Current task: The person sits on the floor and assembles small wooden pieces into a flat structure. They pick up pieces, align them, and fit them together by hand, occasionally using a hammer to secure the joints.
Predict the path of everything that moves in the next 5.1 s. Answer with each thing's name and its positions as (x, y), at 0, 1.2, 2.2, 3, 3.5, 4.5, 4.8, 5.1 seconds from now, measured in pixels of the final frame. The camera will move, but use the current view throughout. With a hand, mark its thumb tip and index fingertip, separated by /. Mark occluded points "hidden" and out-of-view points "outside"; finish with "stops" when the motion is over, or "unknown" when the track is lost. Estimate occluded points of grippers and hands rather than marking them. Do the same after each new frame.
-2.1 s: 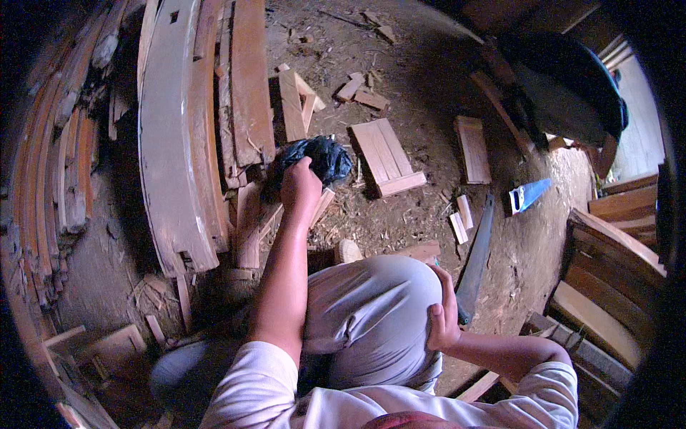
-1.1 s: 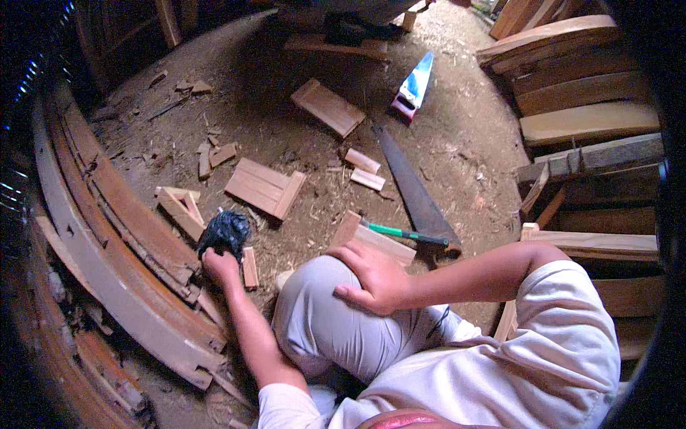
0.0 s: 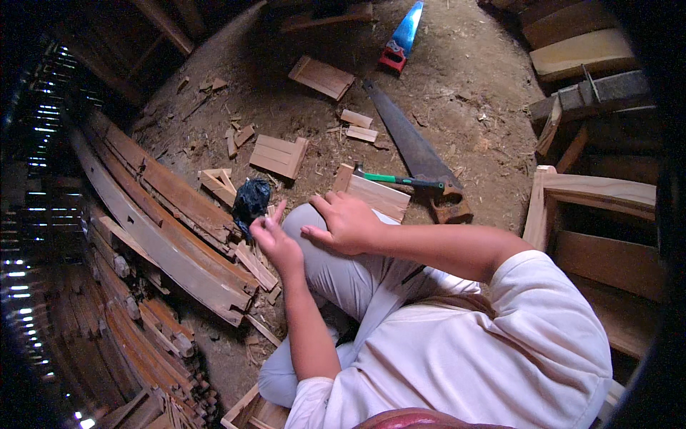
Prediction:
green-handled claw hammer: (397, 179) (397, 179) (397, 179) (390, 171) (382, 155) (358, 145) (350, 145) (343, 146)
left hand: (267, 220)/(270, 219) (277, 278)/(277, 282) (280, 278)/(277, 274) (284, 281)/(283, 277) (284, 284)/(283, 280) (233, 206)/(233, 200) (246, 156)/(247, 151) (283, 165)/(286, 162)
right hand: (307, 231)/(318, 204) (310, 233)/(319, 201) (328, 212)/(339, 200) (418, 176)/(415, 165) (416, 162)/(410, 149) (375, 163)/(371, 145) (363, 168)/(365, 149) (362, 157)/(361, 138)

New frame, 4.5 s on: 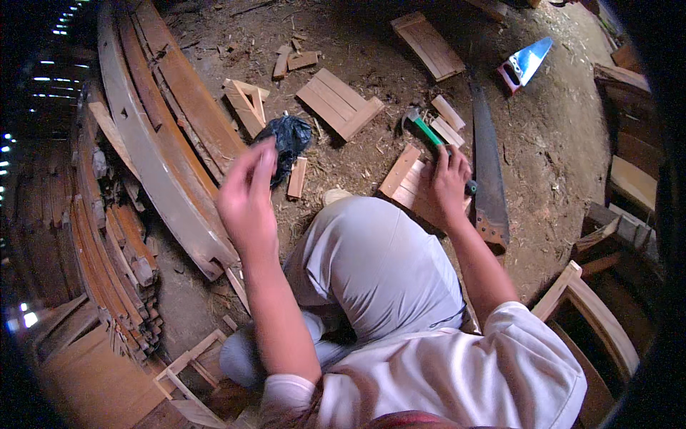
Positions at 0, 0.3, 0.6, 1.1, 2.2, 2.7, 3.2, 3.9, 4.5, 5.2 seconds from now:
green-handled claw hammer: (436, 144) (430, 141) (428, 141) (447, 155) stops
left hand: (267, 159)/(269, 148) (307, 94)/(310, 88) (342, 122)/(345, 120) (333, 104)/(329, 104) (353, 132)/(347, 121) (354, 131)/(348, 121) stops
right hand: (437, 167)/(443, 148) (424, 166)/(436, 148) (433, 157)/(444, 138) (360, 71)/(364, 69) (348, 88)/(351, 85) (352, 100)/(351, 87) (349, 93)/(350, 86) (351, 96)/(350, 88) (348, 106)/(355, 95) (351, 98)/(357, 96)

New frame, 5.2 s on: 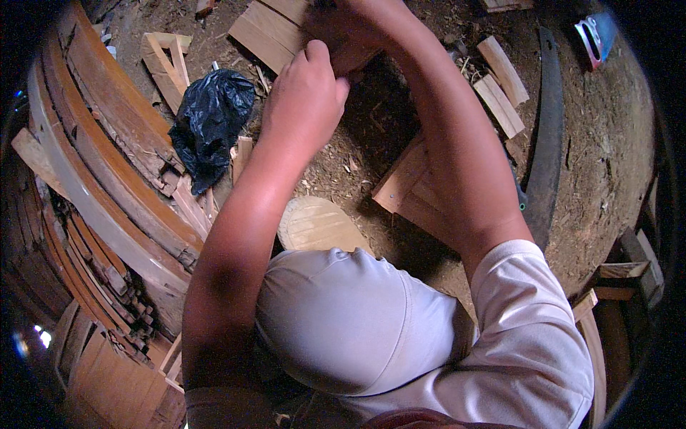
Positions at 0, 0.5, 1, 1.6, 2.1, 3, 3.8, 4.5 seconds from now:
left hand: (345, 75)/(324, 62) (342, 77)/(322, 59) (342, 78)/(319, 59) (343, 76)/(316, 48) (343, 77)/(318, 50) (343, 81)/(319, 53) (351, 76)/(325, 56) (351, 78)/(325, 47)
right hand: (332, 24)/(344, 19) (324, 14)/(332, 5) (322, 13)/(331, 5) (322, 23)/(333, 6) (323, 24)/(335, 6) (332, 27)/(339, 10) (330, 28)/(342, 9) (340, 37)/(339, 6)

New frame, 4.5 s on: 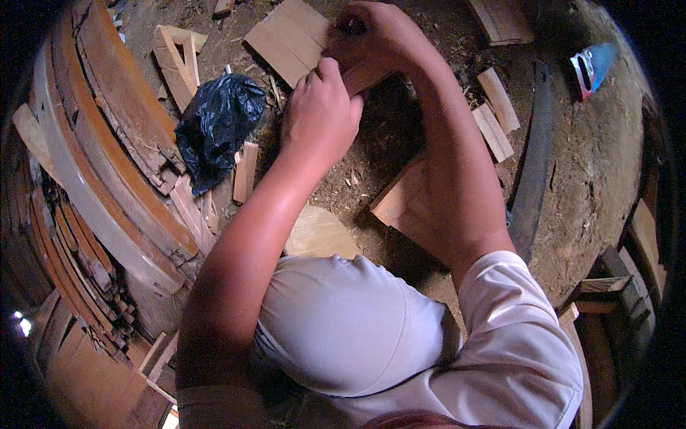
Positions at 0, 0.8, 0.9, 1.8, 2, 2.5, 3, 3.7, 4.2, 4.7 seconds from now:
narrow wooden cross strip: (366, 75) (345, 85) stops
left hand: (353, 97)/(332, 66) (305, 60)/(303, 61) (295, 61)/(295, 63) (281, 56)/(296, 70) (290, 67)/(298, 70) (313, 91)/(308, 88) (317, 92)/(306, 87) (324, 98)/(312, 93) stops
right hand: (346, 57)/(347, 26) outside outside (462, 178)/(474, 162) (464, 159)/(475, 138) (461, 161)/(468, 137) (377, 148)/(349, 106) (372, 150)/(338, 104) stops

